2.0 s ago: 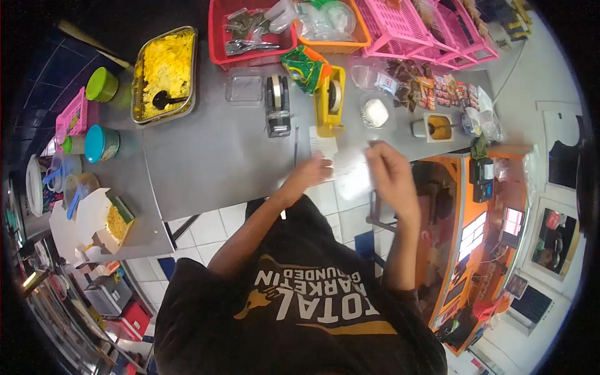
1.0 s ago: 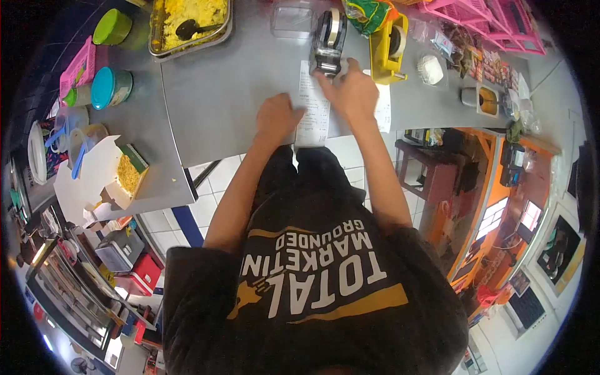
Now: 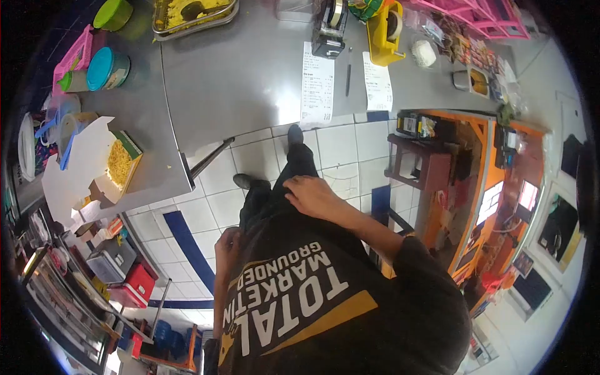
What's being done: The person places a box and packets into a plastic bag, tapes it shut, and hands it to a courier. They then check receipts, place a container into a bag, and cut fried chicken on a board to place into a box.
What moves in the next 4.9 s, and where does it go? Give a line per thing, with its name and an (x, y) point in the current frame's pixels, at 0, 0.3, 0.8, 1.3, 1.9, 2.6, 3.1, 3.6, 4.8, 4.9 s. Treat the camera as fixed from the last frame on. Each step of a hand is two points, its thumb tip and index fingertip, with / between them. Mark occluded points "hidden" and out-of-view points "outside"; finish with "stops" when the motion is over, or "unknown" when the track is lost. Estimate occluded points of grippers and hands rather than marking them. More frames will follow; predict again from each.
left hand: (239, 234)/(241, 231) (207, 241)/(210, 238) (261, 204)/(263, 208) (282, 210)/(277, 204) (338, 216)/(330, 212) (336, 222)/(328, 220) (333, 228)/(324, 223) (312, 225)/(307, 220) (311, 220)/(304, 219) (304, 221)/(297, 220)
right hand: (289, 197)/(291, 187) (262, 219)/(264, 208) (333, 217)/(338, 212) (333, 224)/(339, 221) (362, 233)/(364, 229) (368, 232)/(369, 229) (369, 228)/(367, 226) (367, 226)/(364, 224) (367, 217)/(366, 213) (360, 207)/(360, 203)

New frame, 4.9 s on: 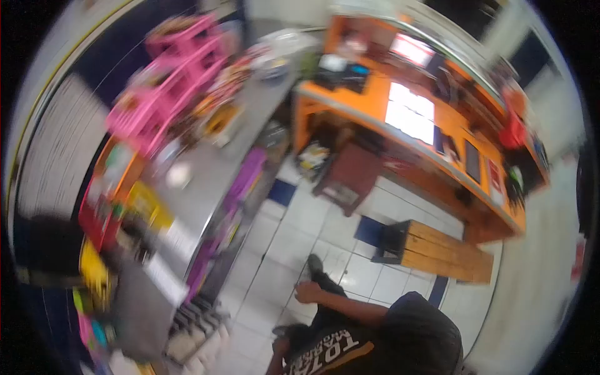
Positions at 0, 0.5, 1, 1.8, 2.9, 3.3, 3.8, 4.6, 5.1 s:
left hand: (287, 336)/(285, 339) outside outside outside unknown
right hand: (297, 296)/(299, 290) (157, 367)/(155, 359) (146, 373)/(142, 369) unknown

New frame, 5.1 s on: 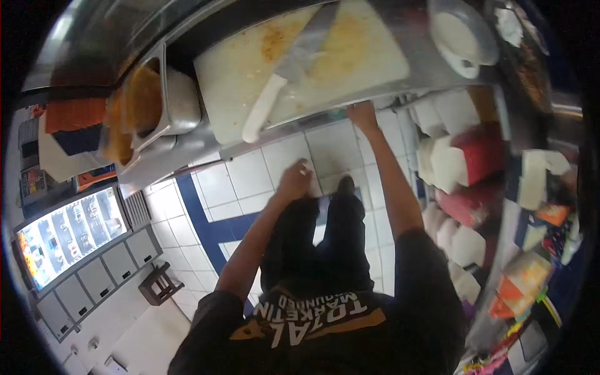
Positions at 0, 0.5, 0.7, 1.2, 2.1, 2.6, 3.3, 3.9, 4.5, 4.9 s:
gray cooler lid: hidden (276, 107) (234, 90) (196, 85) (227, 95) (211, 83) hidden hidden hidden hidden
white-handled knife: (289, 67) (289, 67) (289, 67) (289, 67) (289, 67) (289, 67) (289, 67) (289, 67) (305, 43) (289, 34)
left hand: (310, 173)/(306, 164) (278, 123)/(260, 107) (250, 114)/(229, 110) (228, 130)/(212, 129) (226, 128)/(217, 122) (234, 118)/(211, 116) (377, 232)/(390, 197) (520, 183)/(515, 177) (300, 75)/(276, 66) (313, 13)/(307, 2)
right hand: (351, 100)/(351, 92) (328, 67)/(331, 55) (294, 56)/(295, 41) (287, 72)/(287, 58) (272, 74)/(273, 65) (264, 64)/(269, 58) (422, 182)/(407, 175) (527, 231)/(541, 221) (366, 59)/(349, 63) (314, 22)/(300, 24)

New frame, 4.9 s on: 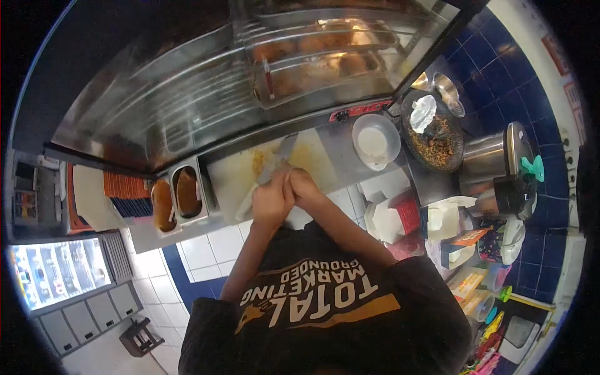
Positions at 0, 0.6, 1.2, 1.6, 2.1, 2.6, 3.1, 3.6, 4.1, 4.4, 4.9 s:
white-handled knife: (272, 167) (272, 167) (272, 167) (272, 167) (272, 167) (271, 169) (253, 189) (265, 187) (266, 185) (269, 179) (281, 167)
sliding glass door: (333, 66) (333, 66) (274, 74) (209, 93) (186, 99) stops
fried chicken piece: hidden hidden hidden hidden hidden (421, 11) (302, 159) (290, 174) stops
left hand: (286, 181)/(284, 174) (342, 158)/(347, 147) (190, 137)/(187, 131) (154, 153)/(143, 156) (176, 162)/(165, 158) (261, 199)/(252, 187) (236, 233)/(235, 219) (241, 226)/(238, 217) (242, 220)/(235, 201) (246, 214)/(237, 199) (259, 195)/(252, 190)
right hand: (285, 167)/(278, 167) (396, 93)/(367, 79) (429, 3)/(431, 0) outside outside (436, 2)/(427, 2) (301, 172)/(307, 159) (385, 167)/(388, 169) (384, 166)/(387, 171) (301, 186)/(308, 183) (296, 185)/(303, 166)

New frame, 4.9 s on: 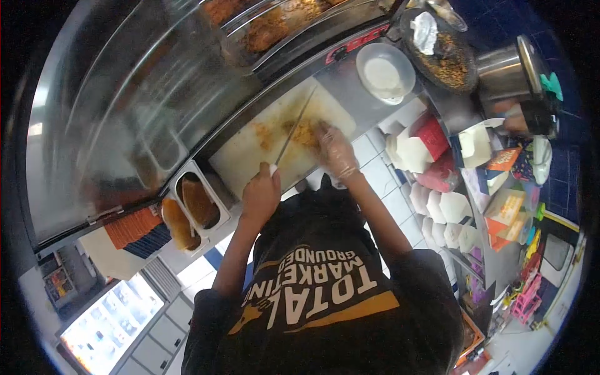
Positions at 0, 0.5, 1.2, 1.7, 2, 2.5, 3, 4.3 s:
white-handled knife: (291, 134) (297, 129) (302, 125) (310, 122) (314, 126) (317, 134) (319, 127) (275, 162)
fried chicken piece: (304, 133) (303, 131) (302, 131) (301, 131) (299, 130) (302, 130) (301, 130) (337, 109)
left hand: (277, 174)/(266, 171) (284, 164)/(274, 162) (291, 159)/(280, 155) (303, 152)/(292, 149) (303, 160)/(291, 156) (309, 167)/(297, 164) (313, 158)/(301, 157) (271, 207)/(256, 202)
right hand: (314, 148)/(315, 124) (314, 150)/(314, 128) (315, 148)/(317, 128) (317, 146)/(322, 125) (318, 147)/(324, 125) (323, 150)/(334, 129) (330, 142)/(333, 131) (355, 121)/(356, 107)

